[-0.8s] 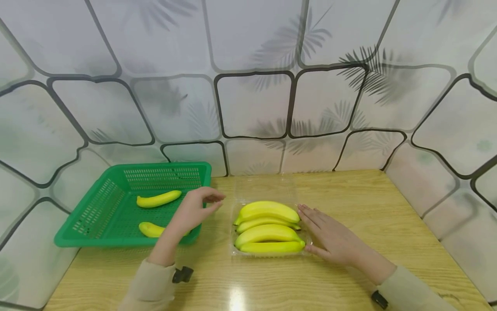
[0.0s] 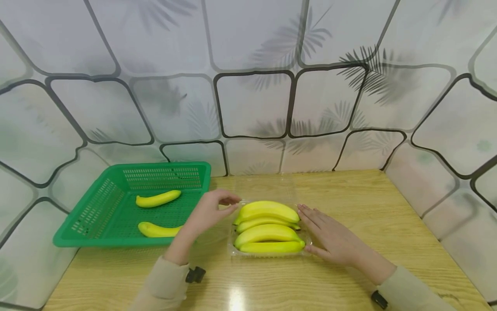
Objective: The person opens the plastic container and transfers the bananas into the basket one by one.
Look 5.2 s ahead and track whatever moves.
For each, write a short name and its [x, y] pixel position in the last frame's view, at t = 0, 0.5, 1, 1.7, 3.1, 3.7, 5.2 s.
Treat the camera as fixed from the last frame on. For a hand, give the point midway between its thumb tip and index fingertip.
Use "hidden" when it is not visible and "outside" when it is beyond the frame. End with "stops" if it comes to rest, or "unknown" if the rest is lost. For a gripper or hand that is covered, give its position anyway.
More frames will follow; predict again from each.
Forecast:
left hand: [239, 203] [247, 205] [252, 204] [258, 202] [260, 208] stops

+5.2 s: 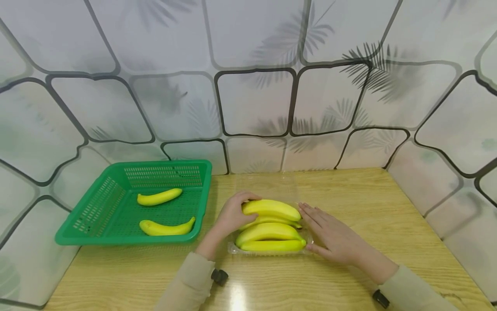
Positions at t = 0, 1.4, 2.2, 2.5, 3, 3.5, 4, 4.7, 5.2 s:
yellow banana: [269, 207] [265, 207] [264, 206] [264, 205] [264, 202] [261, 199] [251, 196] [233, 191] [220, 192]
left hand: [260, 206] [254, 205] [251, 204] [251, 203] [251, 202] [247, 199] [237, 196] [219, 193] [206, 194]

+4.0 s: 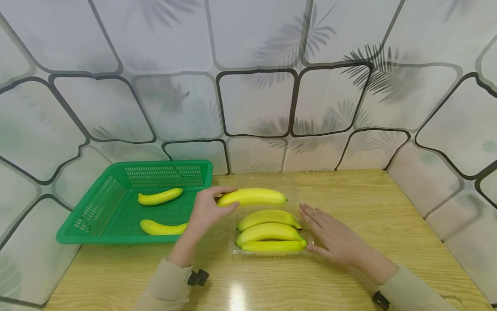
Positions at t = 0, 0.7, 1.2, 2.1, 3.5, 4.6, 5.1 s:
yellow banana: [252, 196] [233, 191] [220, 192] [198, 194] [167, 197] [165, 213] [166, 215]
left hand: [238, 196] [220, 193] [207, 194] [184, 197] [154, 203] [154, 211] [155, 212]

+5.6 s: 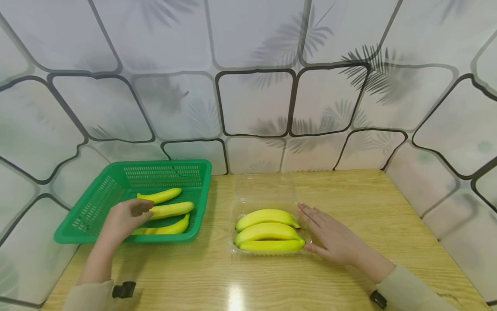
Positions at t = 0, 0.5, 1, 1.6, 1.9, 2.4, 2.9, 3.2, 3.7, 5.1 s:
left hand: [155, 209] [160, 204] [171, 200] [185, 196] [192, 196] [205, 196] [218, 200] [225, 202] [237, 207] [258, 226]

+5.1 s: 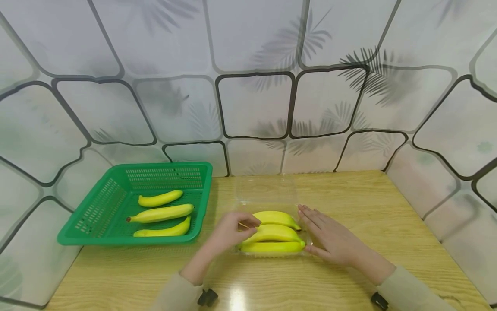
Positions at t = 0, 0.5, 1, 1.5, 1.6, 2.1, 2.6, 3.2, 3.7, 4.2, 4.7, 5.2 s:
left hand: [259, 227] [266, 234] [268, 237] [270, 242] [271, 243] [271, 245] stops

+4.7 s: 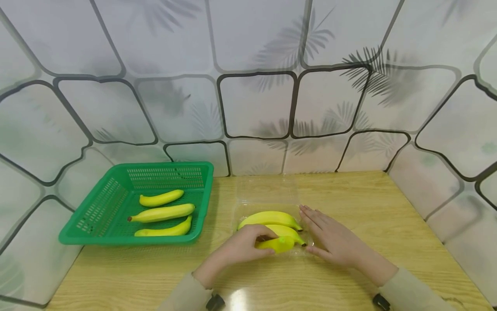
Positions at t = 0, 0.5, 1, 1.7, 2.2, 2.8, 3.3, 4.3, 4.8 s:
yellow banana: [272, 244] [271, 245] [271, 243] [272, 241] [269, 237] [264, 237] [258, 238] [242, 228] [231, 223]
left hand: [276, 245] [276, 245] [277, 243] [279, 240] [278, 237] [275, 236] [269, 237] [250, 228] [240, 222]

